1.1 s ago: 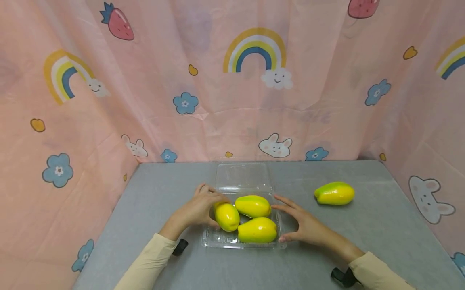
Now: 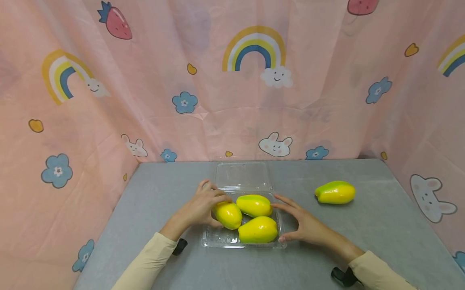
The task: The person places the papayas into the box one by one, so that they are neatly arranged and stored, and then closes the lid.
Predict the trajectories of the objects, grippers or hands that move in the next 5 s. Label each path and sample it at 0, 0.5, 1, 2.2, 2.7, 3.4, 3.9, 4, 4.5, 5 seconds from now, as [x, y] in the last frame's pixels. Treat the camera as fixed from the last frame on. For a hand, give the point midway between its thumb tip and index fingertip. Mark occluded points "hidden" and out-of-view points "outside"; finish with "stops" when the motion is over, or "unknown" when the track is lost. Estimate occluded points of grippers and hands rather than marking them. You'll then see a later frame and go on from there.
yellow-green papaya: [229, 215] [226, 214] [224, 206] [228, 202] [229, 202] [225, 202] stops
left hand: [235, 213] [234, 214] [233, 205] [238, 200] [237, 199] [230, 199] [230, 197] [229, 197] [214, 207] [212, 221]

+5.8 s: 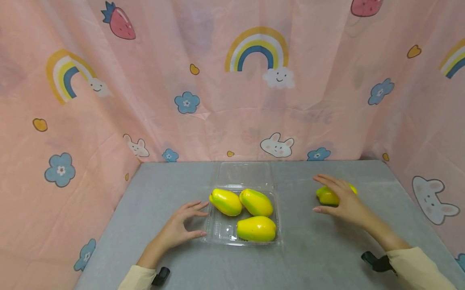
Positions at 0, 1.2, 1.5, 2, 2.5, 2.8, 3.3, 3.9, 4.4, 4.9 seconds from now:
yellow-green papaya: [333, 195] [337, 194] [336, 194] [323, 195] [300, 197] [284, 199] [262, 205] [236, 212] [226, 216] [222, 221]
right hand: [318, 193] [343, 191] [342, 191] [329, 194] [308, 196] [293, 198] [270, 205] [245, 213] [236, 215] [232, 218]

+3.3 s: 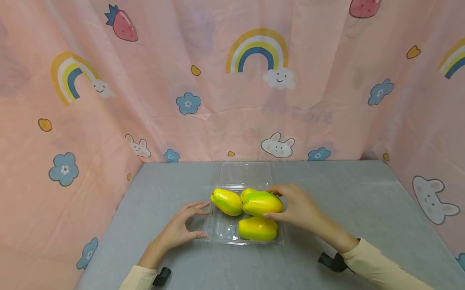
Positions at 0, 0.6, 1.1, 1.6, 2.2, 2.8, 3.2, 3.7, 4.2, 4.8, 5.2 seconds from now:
yellow-green papaya: [263, 204] [236, 211] [227, 215] [223, 220] [220, 223] stops
right hand: [271, 204] [245, 212] [237, 214] [233, 217] [230, 222] [237, 223] [255, 221] [264, 224] [265, 225] [268, 225] [269, 225]

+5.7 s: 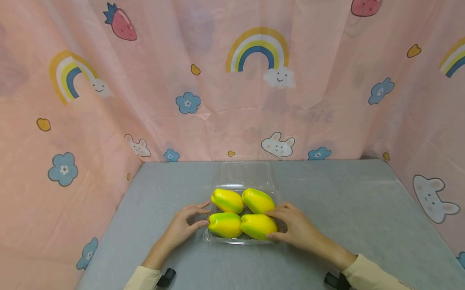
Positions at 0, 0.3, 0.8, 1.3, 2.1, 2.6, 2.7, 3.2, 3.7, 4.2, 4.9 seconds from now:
left hand: [217, 216] [217, 216] [211, 205] [216, 184] [224, 174] [223, 170] [222, 169] [221, 168] [221, 169] stops
right hand: [271, 224] [272, 225] [280, 205] [286, 178] [280, 172] [279, 171] [279, 169] [281, 167] [282, 168] [283, 172] [285, 165]

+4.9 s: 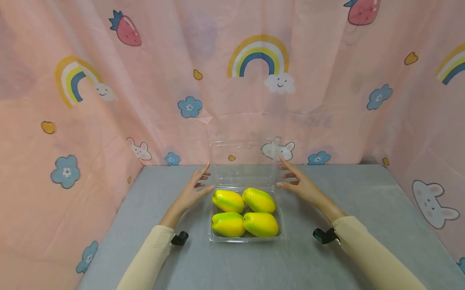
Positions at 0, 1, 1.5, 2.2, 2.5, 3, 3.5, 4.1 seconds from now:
left hand: [219, 174] [210, 191] [209, 200] [217, 217] [219, 220] stops
right hand: [285, 169] [292, 186] [295, 195] [291, 208] [289, 212] stops

